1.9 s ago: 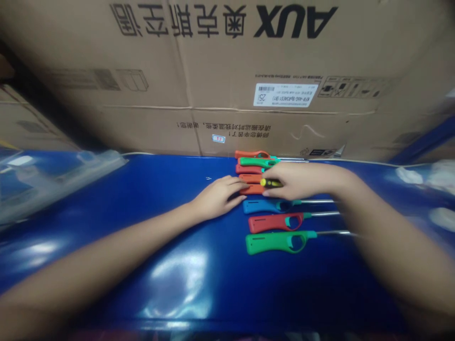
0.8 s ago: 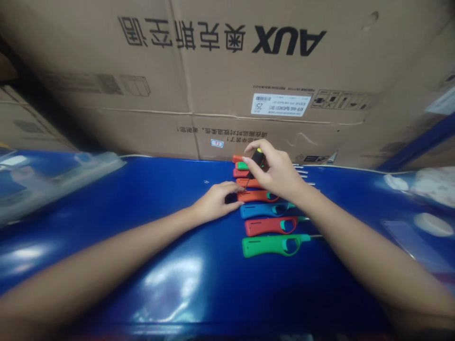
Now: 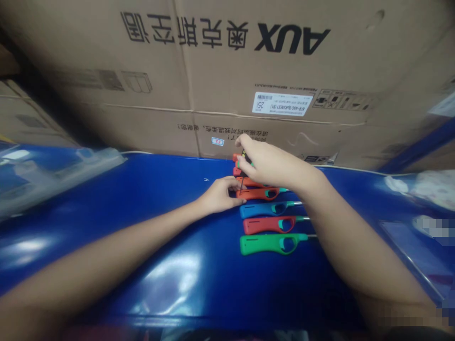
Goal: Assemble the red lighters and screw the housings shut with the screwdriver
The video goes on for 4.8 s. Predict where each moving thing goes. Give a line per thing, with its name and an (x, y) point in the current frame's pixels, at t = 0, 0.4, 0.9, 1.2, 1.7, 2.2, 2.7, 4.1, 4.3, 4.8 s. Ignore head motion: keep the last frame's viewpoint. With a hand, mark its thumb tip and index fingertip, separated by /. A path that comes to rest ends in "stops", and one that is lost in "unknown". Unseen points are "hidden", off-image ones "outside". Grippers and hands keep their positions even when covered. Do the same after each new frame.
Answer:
right hand: (240, 158)/(238, 152) (241, 159)/(242, 153) (240, 160)/(243, 154) (242, 159)/(246, 157) (245, 159)/(249, 158) (240, 156)/(247, 155) (242, 161)/(246, 159) (245, 163)/(243, 159) (245, 166)/(241, 160) (244, 161)/(246, 158)

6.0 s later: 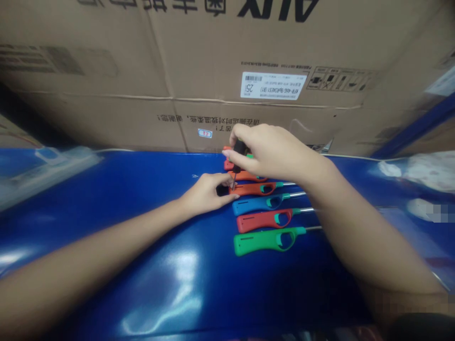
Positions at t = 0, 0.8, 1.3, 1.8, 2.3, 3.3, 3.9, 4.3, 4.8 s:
black and yellow screwdriver: (239, 154) (237, 155) (236, 153) (238, 156) (237, 156) (244, 147) (251, 180) stops
left hand: (238, 195)/(234, 191) (238, 195)/(235, 190) (238, 195)/(234, 190) (237, 196)/(235, 191) (237, 196)/(234, 191) (237, 196)/(234, 191) (233, 190)/(232, 193) (235, 190)/(230, 191) (224, 171)/(222, 176)
right hand: (232, 153)/(233, 147) (234, 156)/(231, 144) (233, 154)/(231, 145) (232, 156)/(230, 148) (233, 157)/(226, 144) (233, 155)/(240, 148) (254, 188)/(257, 191) stops

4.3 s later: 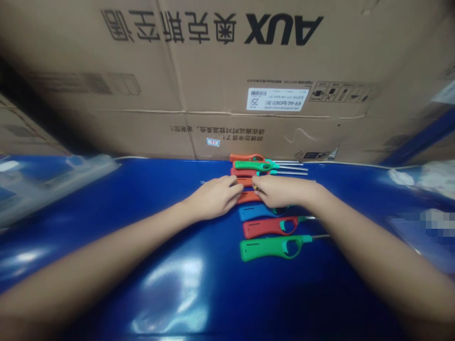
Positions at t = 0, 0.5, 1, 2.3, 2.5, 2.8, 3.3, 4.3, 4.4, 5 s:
black and yellow screwdriver: (255, 187) (255, 187) (254, 187) (265, 137) (255, 131) (249, 149) (246, 152) (238, 152) (240, 152) (242, 153)
left hand: (241, 195)/(236, 196) (231, 177)/(228, 182) (201, 179)/(201, 179) (239, 186)/(239, 181) (240, 188)/(238, 182) (240, 190)/(240, 181) stops
right hand: (259, 195)/(261, 198) (261, 195)/(260, 198) (262, 195)/(263, 198) (249, 143)/(250, 145) (239, 128)/(239, 123) (236, 144)/(236, 140) (235, 147)/(238, 147) (234, 149)/(233, 145) (235, 149)/(235, 144) (235, 149)/(240, 145)

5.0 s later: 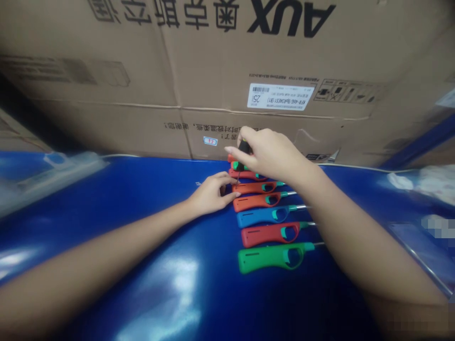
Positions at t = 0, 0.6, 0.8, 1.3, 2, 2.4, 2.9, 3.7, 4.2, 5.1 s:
right hand: (235, 150)/(240, 145) (241, 151)/(239, 143) (241, 150)/(240, 144) (238, 150)/(238, 144) (239, 154)/(239, 141) (240, 150)/(241, 141) (240, 153)/(240, 142) (238, 154)/(240, 143) (242, 153)/(239, 141) (244, 155)/(238, 139)

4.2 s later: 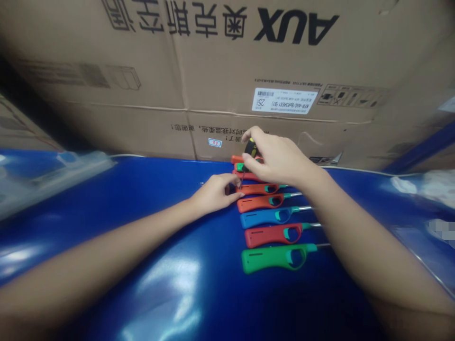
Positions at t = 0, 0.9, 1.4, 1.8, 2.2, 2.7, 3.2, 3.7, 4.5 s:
black and yellow screwdriver: (249, 154) (251, 155) (251, 156) (250, 154) (263, 159) (268, 173) (263, 152) (258, 182) (256, 181)
left hand: (242, 194)/(240, 190) (243, 194)/(240, 190) (242, 194)/(240, 190) (242, 194)/(240, 190) (242, 194)/(239, 190) (242, 194)/(239, 190) (238, 188)/(239, 192) (243, 189)/(242, 189) (210, 176)/(205, 179)
right hand: (247, 154)/(244, 143) (249, 156)/(243, 141) (251, 152)/(245, 140) (244, 152)/(245, 143) (256, 133)/(254, 138) (280, 179)/(268, 175) (267, 160)/(262, 159) (256, 185)/(256, 182) (256, 185)/(257, 186)

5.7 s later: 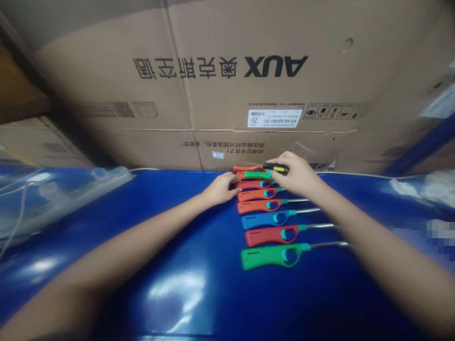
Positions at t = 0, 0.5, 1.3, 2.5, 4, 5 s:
black and yellow screwdriver: (275, 168) (274, 135) (264, 151) (253, 162) stops
red utility lighter: (254, 185) (257, 190) (259, 191) stops
left hand: (240, 189)/(241, 183) (244, 196)/(244, 188) (246, 199)/(246, 190) stops
right hand: (273, 171)/(266, 163) (260, 127)/(271, 136) (254, 147)/(264, 154) (244, 155)/(248, 156) (249, 159)/(249, 155) (247, 161)/(247, 154)

